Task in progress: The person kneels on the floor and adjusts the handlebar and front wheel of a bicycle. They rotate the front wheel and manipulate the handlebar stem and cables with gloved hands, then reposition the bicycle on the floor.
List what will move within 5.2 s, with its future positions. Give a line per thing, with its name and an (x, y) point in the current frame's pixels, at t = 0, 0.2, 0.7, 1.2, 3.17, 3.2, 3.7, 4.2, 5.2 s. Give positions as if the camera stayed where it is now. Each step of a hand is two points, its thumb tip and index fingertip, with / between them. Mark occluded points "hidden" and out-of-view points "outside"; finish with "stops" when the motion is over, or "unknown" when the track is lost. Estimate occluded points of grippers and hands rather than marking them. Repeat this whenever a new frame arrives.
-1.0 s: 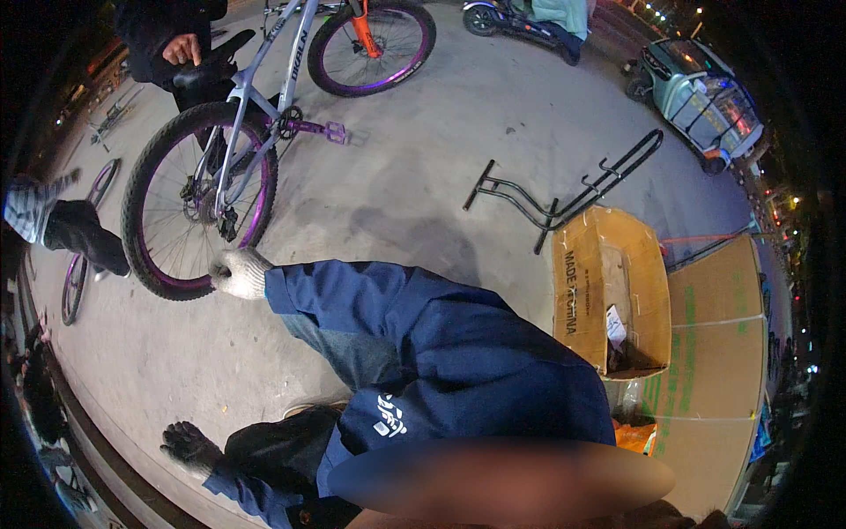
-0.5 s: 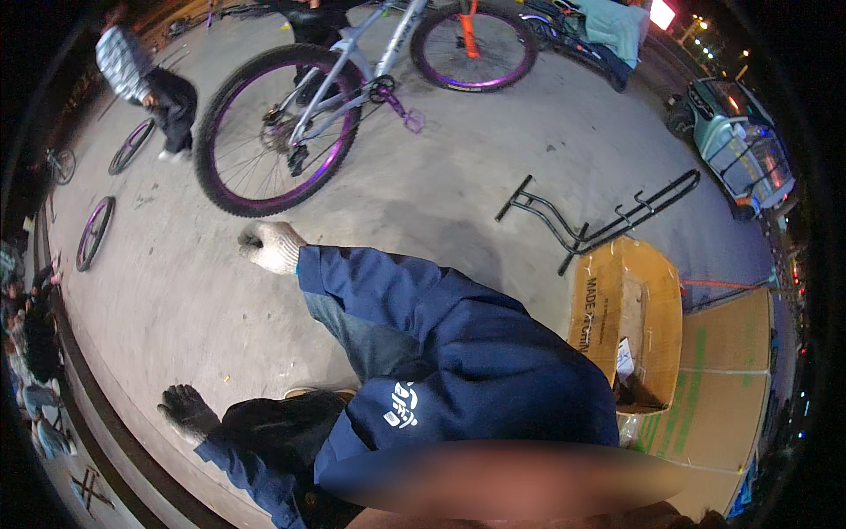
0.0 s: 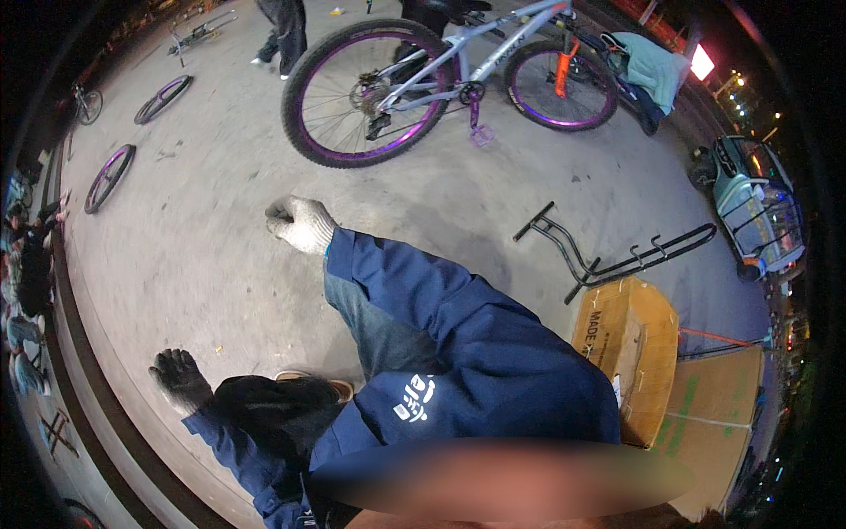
left hand: (152, 374)/(157, 354) (152, 374)/(159, 357) (149, 369)/(157, 350) (148, 368)/(156, 350) (137, 360)/(146, 341) (137, 360)/(146, 340) (135, 357)/(143, 337) stops
right hand: (272, 225)/(273, 215) (274, 221)/(275, 212) (278, 213)/(280, 206) (280, 210)/(281, 202) (278, 198)/(280, 192) (278, 198)/(280, 192) (278, 194)/(281, 188) (279, 191)/(281, 184) (282, 188)/(284, 182)

